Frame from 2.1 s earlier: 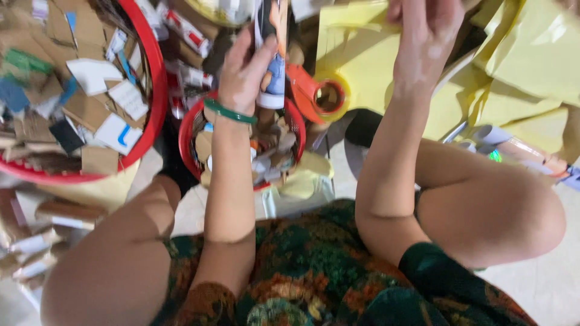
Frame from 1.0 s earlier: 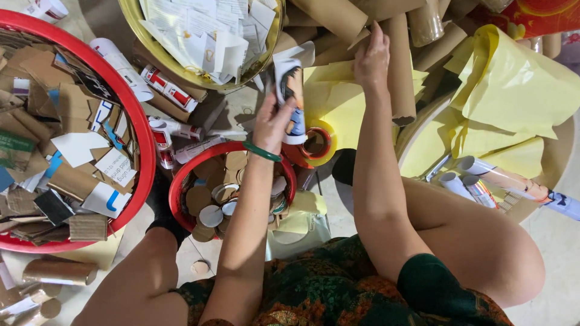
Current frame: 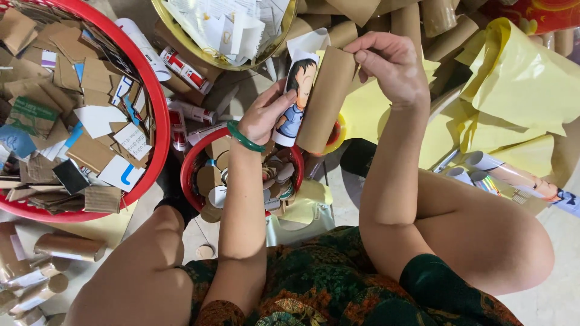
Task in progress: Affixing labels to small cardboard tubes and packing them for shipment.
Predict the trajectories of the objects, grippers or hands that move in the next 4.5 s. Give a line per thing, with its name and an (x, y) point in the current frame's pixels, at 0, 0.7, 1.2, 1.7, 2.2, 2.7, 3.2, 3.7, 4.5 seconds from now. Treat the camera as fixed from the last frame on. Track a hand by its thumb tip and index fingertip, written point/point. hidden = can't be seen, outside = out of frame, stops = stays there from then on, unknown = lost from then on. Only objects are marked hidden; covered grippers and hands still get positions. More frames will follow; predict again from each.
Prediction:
rolled cartoon sticker: (295, 100) (252, 93) (215, 116) (218, 118) (251, 108) (258, 105) (261, 110) (264, 109) (258, 96)
short brown cardboard tube: (324, 100) (283, 142) (220, 171) (214, 165) stops
yellow paper sheet: (367, 107) (367, 107) (367, 107) (367, 107) (367, 107) (311, 90) (340, 81) (324, 83) outside
left hand: (292, 95)/(300, 80) (249, 92)/(254, 76) (209, 113)/(215, 98) (204, 112)/(216, 106) (240, 104)/(249, 90) (248, 102)/(254, 89) (251, 106)/(260, 93) (255, 106)/(263, 93) (249, 102)/(241, 73)
right hand: (358, 54)/(352, 50) (309, 77)/(301, 75) (246, 110)/(241, 108) (255, 93)/(250, 91) (314, 68)/(317, 50) (328, 57)/(328, 52) (320, 61)/(318, 57) (326, 50)/(325, 57) (291, 114)/(271, 116)

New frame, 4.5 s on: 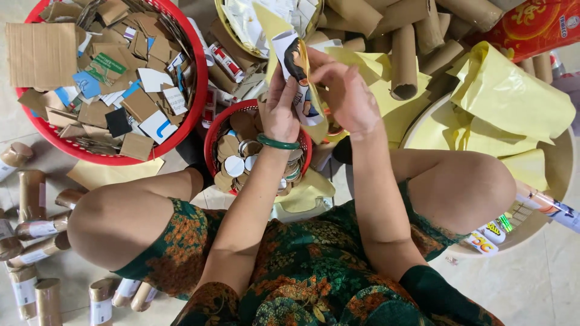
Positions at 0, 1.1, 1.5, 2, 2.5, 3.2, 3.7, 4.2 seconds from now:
rolled cartoon sticker: (297, 78) (326, 84) hidden hidden hidden hidden hidden hidden
yellow paper sheet: (295, 72) (296, 71) (275, 65) (240, 77) (231, 80) (216, 80) (230, 94) (220, 80)
left hand: (290, 81)/(286, 59) (237, 67)/(238, 50) (267, 82)/(280, 68) (235, 82)/(261, 70) (248, 78)/(254, 71) (256, 78)/(249, 71) (220, 81)/(226, 81) (238, 80)/(234, 72)
right hand: (337, 69)/(318, 75) (332, 75)/(327, 54) (288, 90)/(294, 60) (277, 109)/(269, 80) (273, 117)/(265, 89) (271, 117)/(267, 92) (277, 121)/(277, 109) (270, 104)/(285, 97)

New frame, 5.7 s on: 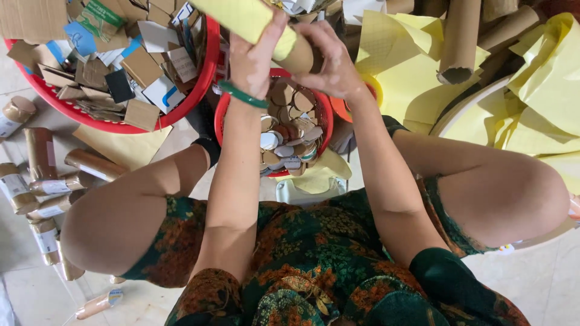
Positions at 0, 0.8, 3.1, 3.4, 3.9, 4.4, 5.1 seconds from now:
short brown cardboard tube: (300, 56) (303, 50) (292, 41) (302, 77) hidden hidden (298, 99)
yellow paper sheet: (243, 16) (307, 49) (277, 63) hidden hidden hidden (304, 72)
white shipping label: hidden hidden (311, 12) (324, 33) (304, 76) (292, 82) (318, 91)
left hand: (281, 22)/(276, 14) (311, 66)/(305, 42) (266, 52)/(274, 35) (283, 114)/(293, 98) (312, 109)/(302, 94) (300, 81)/(301, 71) (315, 97)/(314, 92)
right hand: (295, 81)/(294, 33) (309, 70)/(317, 44) (333, 16)/(328, 5) (338, 35)/(340, 33) (329, 75)/(326, 72) (326, 93)/(325, 94) (326, 94)/(324, 96)

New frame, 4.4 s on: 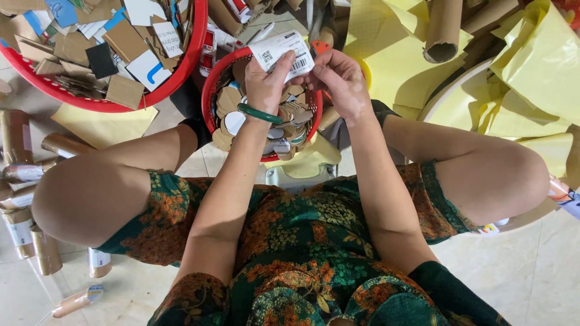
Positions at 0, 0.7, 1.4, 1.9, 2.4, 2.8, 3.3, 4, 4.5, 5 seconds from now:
short brown cardboard tube: hidden (289, 60) (289, 60) (289, 60) (285, 61) (300, 66) (304, 68) (312, 6) (302, 35) (303, 44)
yellow paper sheet: hidden (295, 44) (295, 44) (295, 44) (293, 40) hidden hidden outside (301, 36) (299, 44)
white shipping label: (282, 54) (309, 63) (312, 60) (324, 71) (337, 60) (322, 74) (316, 72) hidden hidden hidden
white label backing paper: hidden hidden (270, 58) (255, 29) hidden hidden hidden hidden hidden hidden
left hand: (290, 53)/(291, 44) (306, 70)/(305, 63) (243, 48)/(244, 44) (255, 46)/(258, 46) (293, 79)/(276, 57) (282, 55)/(304, 60) (293, 65)/(309, 63) (323, 24)/outside (293, 36)/(287, 26) (262, 14)/(262, 9)
right hand: (317, 66)/(316, 68) (317, 69)/(315, 70) (339, 64)/(341, 64) (325, 82)/(328, 66) (353, 59)/(362, 52) (334, 71)/(339, 65) (327, 72)/(334, 60) (305, 30)/outside (297, 52)/(309, 20) (296, 60)/(309, 29)

